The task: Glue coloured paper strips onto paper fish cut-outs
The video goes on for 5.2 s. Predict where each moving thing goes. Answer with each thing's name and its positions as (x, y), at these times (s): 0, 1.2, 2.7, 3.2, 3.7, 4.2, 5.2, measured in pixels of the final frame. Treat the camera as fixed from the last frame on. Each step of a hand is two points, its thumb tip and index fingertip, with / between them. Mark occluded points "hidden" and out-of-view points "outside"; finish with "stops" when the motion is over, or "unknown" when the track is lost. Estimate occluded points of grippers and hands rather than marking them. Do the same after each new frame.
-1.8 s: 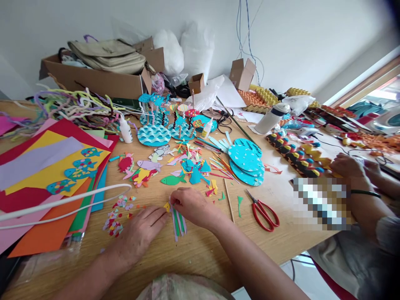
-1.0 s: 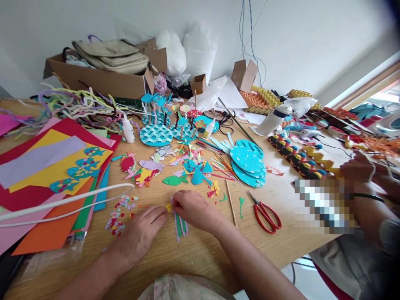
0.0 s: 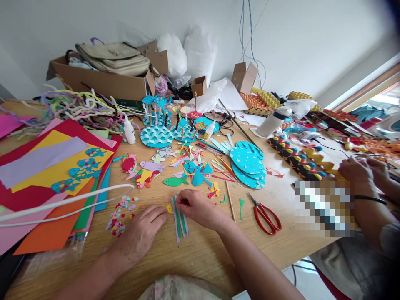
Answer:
white glue bottle with yellow label: (209, 131) (209, 131) (209, 131) (209, 131) (215, 133) (224, 136) (199, 212)
thin lilac paper strip: (176, 221) (175, 220) (172, 198) (177, 206) stops
left hand: (154, 220)/(169, 218) (157, 221)/(171, 217) (167, 211)/(164, 216) (168, 214)/(168, 221) unknown
right hand: (180, 205)/(177, 208) (179, 210)/(175, 213) (166, 219)/(163, 221) (219, 150)/(220, 146) unknown

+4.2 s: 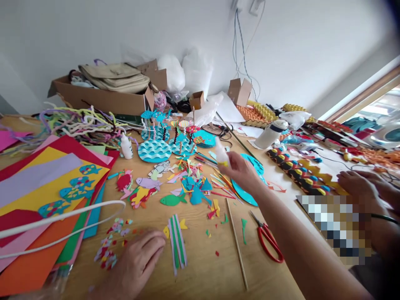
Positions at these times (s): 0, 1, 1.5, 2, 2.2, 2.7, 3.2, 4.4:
white glue bottle with yellow label: (222, 156) (197, 242) (197, 237) (196, 241) (194, 241) (196, 235) (195, 242) (196, 242)
left hand: (160, 249)/(169, 250) (165, 270)/(177, 272) (164, 270)/(177, 271) (169, 271)/(178, 267) (170, 272)/(176, 269) (167, 270)/(177, 272) (150, 250)/(164, 251) (145, 254)/(162, 254)
right hand: (217, 178)/(218, 173) (202, 247)/(193, 233) (201, 244)/(197, 229) (205, 241)/(195, 239) (203, 242)/(193, 238) (199, 239)/(196, 228) (197, 249)/(191, 230) (204, 249)/(192, 235)

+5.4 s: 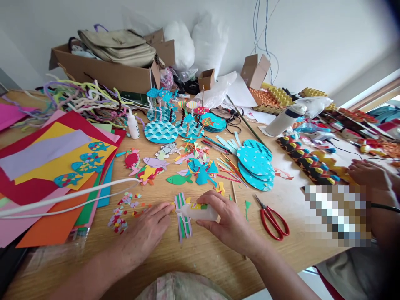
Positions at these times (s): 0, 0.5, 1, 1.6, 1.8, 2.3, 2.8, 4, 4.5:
right hand: (198, 220)/(196, 207) (197, 219)/(195, 211) (199, 218)/(201, 205) (198, 217)/(200, 206) (199, 221)/(200, 210) (200, 217)/(203, 206) (200, 223)/(201, 210) (199, 217)/(201, 206) (204, 222)/(208, 209)

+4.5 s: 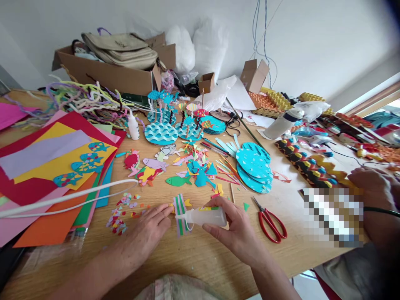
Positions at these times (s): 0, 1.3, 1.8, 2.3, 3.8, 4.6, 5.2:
white glue bottle with yellow label: (205, 217) (240, 208) (248, 135) (230, 131) stops
left hand: (159, 222)/(175, 219) (153, 225)/(171, 226) unknown
right hand: (203, 224)/(207, 210) (248, 215)/(237, 204) (238, 141)/(241, 135) (226, 132)/(228, 131) (184, 208)/(177, 211) (182, 210)/(183, 215) (180, 212)/(181, 216)

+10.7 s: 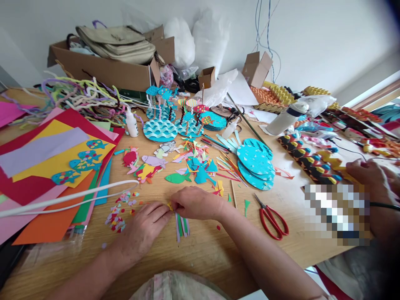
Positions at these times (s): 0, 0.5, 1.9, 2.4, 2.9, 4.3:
thin lilac paper strip: (177, 224) (178, 224) (178, 223) (178, 223) (178, 223) (178, 233)

